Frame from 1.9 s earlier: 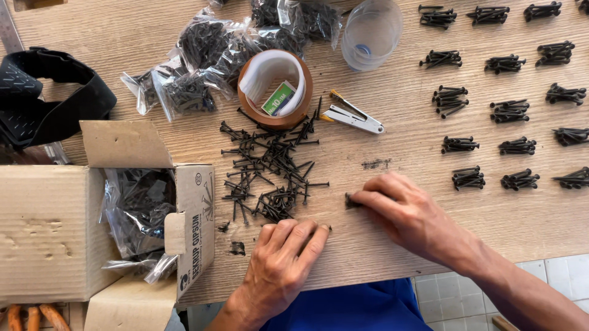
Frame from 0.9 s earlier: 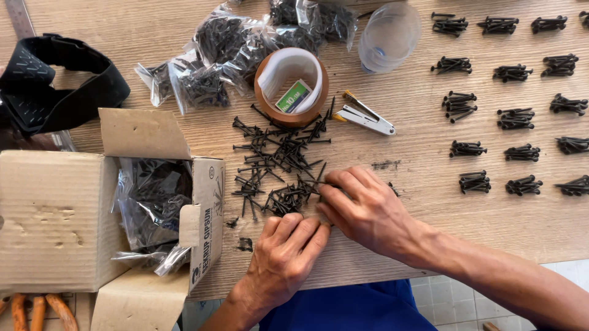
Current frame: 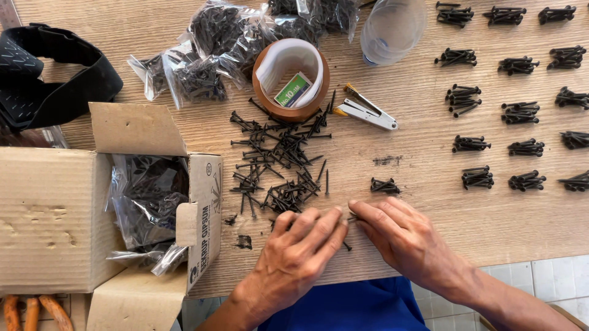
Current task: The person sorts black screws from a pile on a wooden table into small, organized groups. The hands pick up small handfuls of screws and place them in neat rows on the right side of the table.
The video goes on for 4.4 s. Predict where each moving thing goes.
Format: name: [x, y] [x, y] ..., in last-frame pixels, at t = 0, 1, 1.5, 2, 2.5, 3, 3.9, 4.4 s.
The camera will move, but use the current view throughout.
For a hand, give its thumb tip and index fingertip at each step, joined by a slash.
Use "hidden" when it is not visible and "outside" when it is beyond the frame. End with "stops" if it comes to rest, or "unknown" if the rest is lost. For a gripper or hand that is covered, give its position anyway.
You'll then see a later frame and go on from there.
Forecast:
small bunch of black screws: [385, 187] [385, 187] [385, 187] [383, 191] [395, 219] [416, 218] [464, 223] hidden
left hand: [330, 238]/[345, 221] [334, 240]/[338, 238] [330, 239]/[340, 220] [366, 232]/[371, 222] [372, 228]/[382, 201] [385, 227]/[400, 204] [436, 232]/[445, 209] [563, 223]/[585, 202]
right hand: [361, 224]/[354, 204] [344, 178]/[332, 180] [347, 238]/[342, 230] [387, 201]/[381, 186] [383, 234]/[382, 205] [395, 234]/[384, 212] [454, 237]/[437, 220] [572, 230]/[557, 213]

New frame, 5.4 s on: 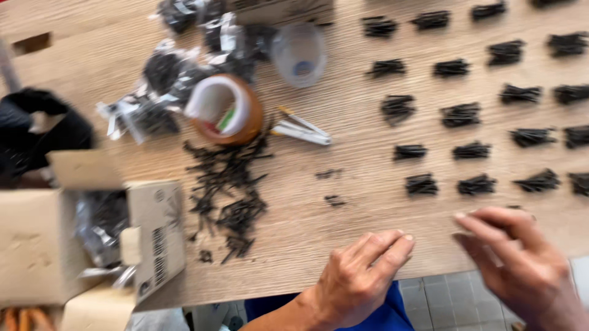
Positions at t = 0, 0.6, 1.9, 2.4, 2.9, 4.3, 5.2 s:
small bunch of black screws: hidden [250, 205] [295, 211] [296, 215] [294, 219] [291, 230] [293, 230]
left hand: [407, 254]/[412, 241] [239, 229]/[240, 216] [276, 226]/[281, 215] [280, 229]/[287, 218] [279, 225]/[287, 213] [272, 230]/[280, 226] [278, 230]/[286, 222]
right hand: [460, 237]/[458, 217] [271, 221]/[259, 206] [306, 223]/[285, 191] [316, 223]/[303, 195] [303, 228]/[287, 207] [277, 171]/[278, 167] [318, 203]/[313, 193]

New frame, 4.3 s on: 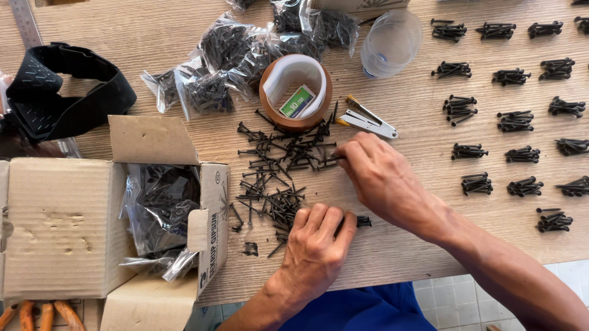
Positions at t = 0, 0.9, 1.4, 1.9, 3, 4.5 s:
small bunch of black screws: [362, 222] [364, 222] [364, 223] [364, 223] [362, 225] [376, 224]
left hand: [343, 220]/[348, 216] [349, 220]/[354, 213] [348, 224]/[354, 213] [348, 222]/[353, 214] [344, 224]/[352, 216] [367, 231]/[372, 209]
right hand: [341, 161]/[341, 157] [381, 197]/[375, 186] [373, 202]/[359, 192] [355, 189]/[348, 184] [350, 201]/[341, 182] [377, 232]/[370, 206]

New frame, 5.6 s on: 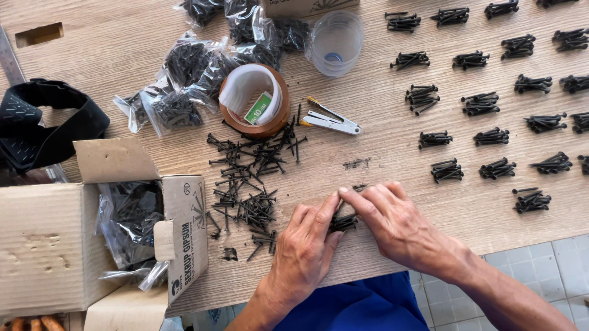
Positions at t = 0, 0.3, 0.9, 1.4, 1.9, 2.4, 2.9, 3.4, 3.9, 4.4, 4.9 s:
small bunch of black screws: [343, 222] [340, 220] [347, 226] [384, 230] [474, 212] [480, 206] [480, 206] [481, 206] [469, 207] stops
small bunch of black screws: hidden hidden hidden hidden hidden hidden hidden hidden hidden [272, 242] [309, 215]
left hand: [341, 229]/[334, 194] [342, 228]/[332, 192] [341, 234]/[344, 210] [378, 235]/[384, 218] [461, 216]/[479, 192] [470, 228]/[478, 193] [470, 229]/[478, 195] [470, 229]/[478, 195] [445, 243]/[449, 217] [232, 244]/[240, 226] [261, 249]/[271, 243]
right hand: [371, 212]/[344, 192] [350, 225]/[343, 188] [356, 228]/[346, 213] [394, 232]/[385, 217] [477, 219]/[470, 199] [516, 220]/[521, 190] [518, 216]/[514, 190] [519, 217]/[514, 186] [514, 221]/[523, 191] [301, 246]/[269, 238] [324, 219]/[313, 211]

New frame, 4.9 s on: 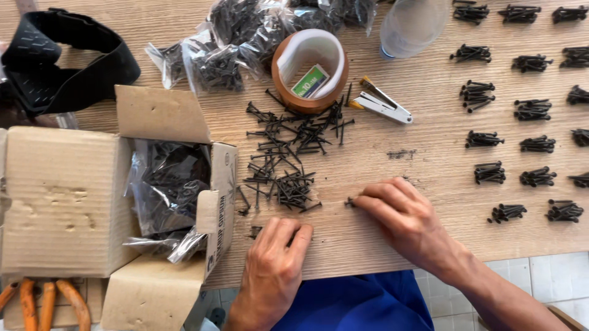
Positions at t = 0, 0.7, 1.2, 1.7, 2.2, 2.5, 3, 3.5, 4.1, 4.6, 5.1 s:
small bunch of black screws: [352, 202] [367, 199] [371, 212] [381, 208] [373, 211] [373, 210] stops
left hand: [296, 232]/[307, 227] [373, 234]/[379, 228] [370, 222]/[372, 200] [368, 215]/[376, 201] [359, 218]/[372, 213] [362, 217]/[373, 210] [363, 215]/[374, 208] [366, 213]/[373, 209] [356, 210]/[369, 202] [367, 211]/[366, 203] [366, 211]/[364, 202]
right hand: [368, 208]/[356, 198] [390, 206]/[373, 195] [387, 217]/[375, 198] [386, 219]/[374, 187] [364, 146]/[339, 130] [362, 152]/[345, 134] [364, 166]/[363, 149] [384, 169]/[375, 161] [369, 184]/[364, 176] [369, 189]/[376, 188] [367, 189]/[368, 176]

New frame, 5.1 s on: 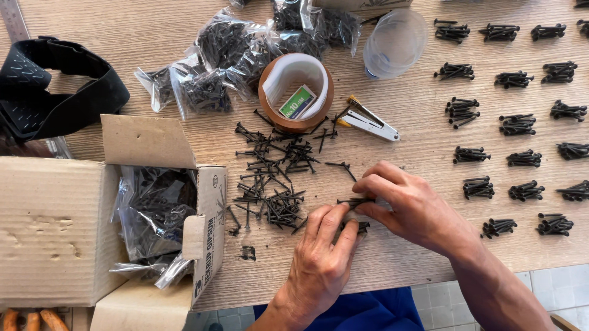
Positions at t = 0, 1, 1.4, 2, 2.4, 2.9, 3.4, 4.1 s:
left hand: [355, 231]/[353, 220] [356, 232]/[354, 220] [356, 231]/[354, 220] [356, 232]/[354, 221] [355, 231]/[353, 220] [358, 232]/[353, 218] [358, 231]/[354, 205] [368, 237]/[365, 214]
right hand: [357, 207]/[358, 193] [351, 201]/[351, 184] [351, 202]/[347, 175] [351, 202]/[355, 193] [356, 197]/[362, 194] [357, 203]/[345, 195] [365, 237]/[354, 210] [369, 243]/[362, 219]

